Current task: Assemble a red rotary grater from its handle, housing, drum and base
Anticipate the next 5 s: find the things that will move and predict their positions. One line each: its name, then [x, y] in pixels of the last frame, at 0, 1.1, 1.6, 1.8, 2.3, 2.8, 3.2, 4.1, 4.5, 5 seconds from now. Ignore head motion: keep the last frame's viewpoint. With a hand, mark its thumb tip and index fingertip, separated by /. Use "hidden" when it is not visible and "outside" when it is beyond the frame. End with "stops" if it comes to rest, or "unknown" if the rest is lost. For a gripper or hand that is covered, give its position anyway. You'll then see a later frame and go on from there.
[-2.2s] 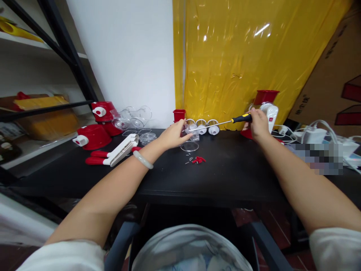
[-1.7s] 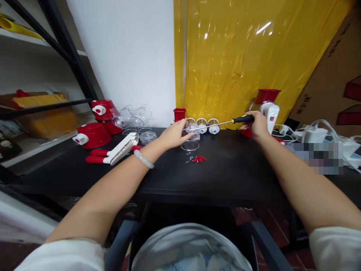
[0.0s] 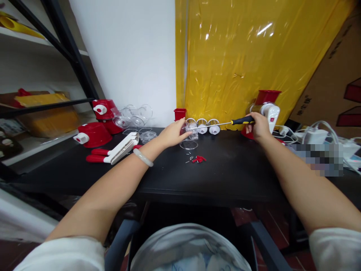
left hand: [191, 133]/[189, 123] [191, 133]/[188, 123] [191, 133]/[189, 123] [191, 133]/[188, 124] [192, 133]/[189, 122] [190, 131]/[187, 121] [186, 137]/[185, 121] [183, 138]/[180, 119] [183, 137]/[181, 121] [183, 137]/[183, 122]
right hand: [250, 113]/[247, 118] [248, 115]/[245, 117] [254, 110]/[246, 116] [250, 111]/[246, 116] [251, 112]/[246, 115] [248, 110]/[244, 116] [244, 117]/[244, 120] [249, 113]/[245, 120] stops

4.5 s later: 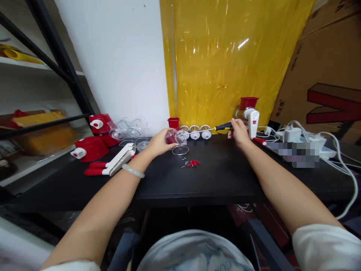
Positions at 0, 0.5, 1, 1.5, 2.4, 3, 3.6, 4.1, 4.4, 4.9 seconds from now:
right hand: [231, 119]/[231, 123] [232, 118]/[232, 123] [231, 119]/[232, 123] [231, 123]/[232, 124] [236, 124]/[235, 124] [232, 130]/[233, 123] [230, 128]/[231, 122] [228, 120]/[230, 124] [233, 120]/[230, 121] [234, 119]/[232, 121]

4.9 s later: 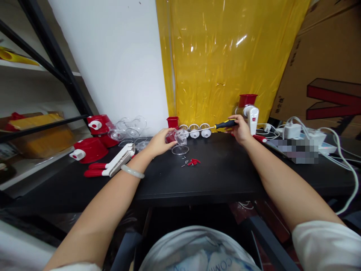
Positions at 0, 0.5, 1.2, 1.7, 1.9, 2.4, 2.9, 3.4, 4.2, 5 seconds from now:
left hand: [176, 142]/[175, 130] [176, 142]/[175, 130] [176, 142]/[175, 130] [176, 142]/[175, 130] [176, 142]/[175, 130] [177, 142]/[175, 130] [177, 142]/[176, 130] [176, 142]/[175, 129] [176, 142]/[171, 134] [178, 150]/[174, 133]

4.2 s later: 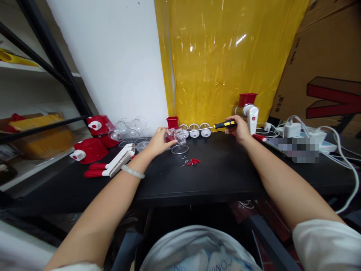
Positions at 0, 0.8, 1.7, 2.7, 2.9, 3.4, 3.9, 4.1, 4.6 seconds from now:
left hand: [176, 142]/[170, 134] [177, 150]/[173, 133] stops

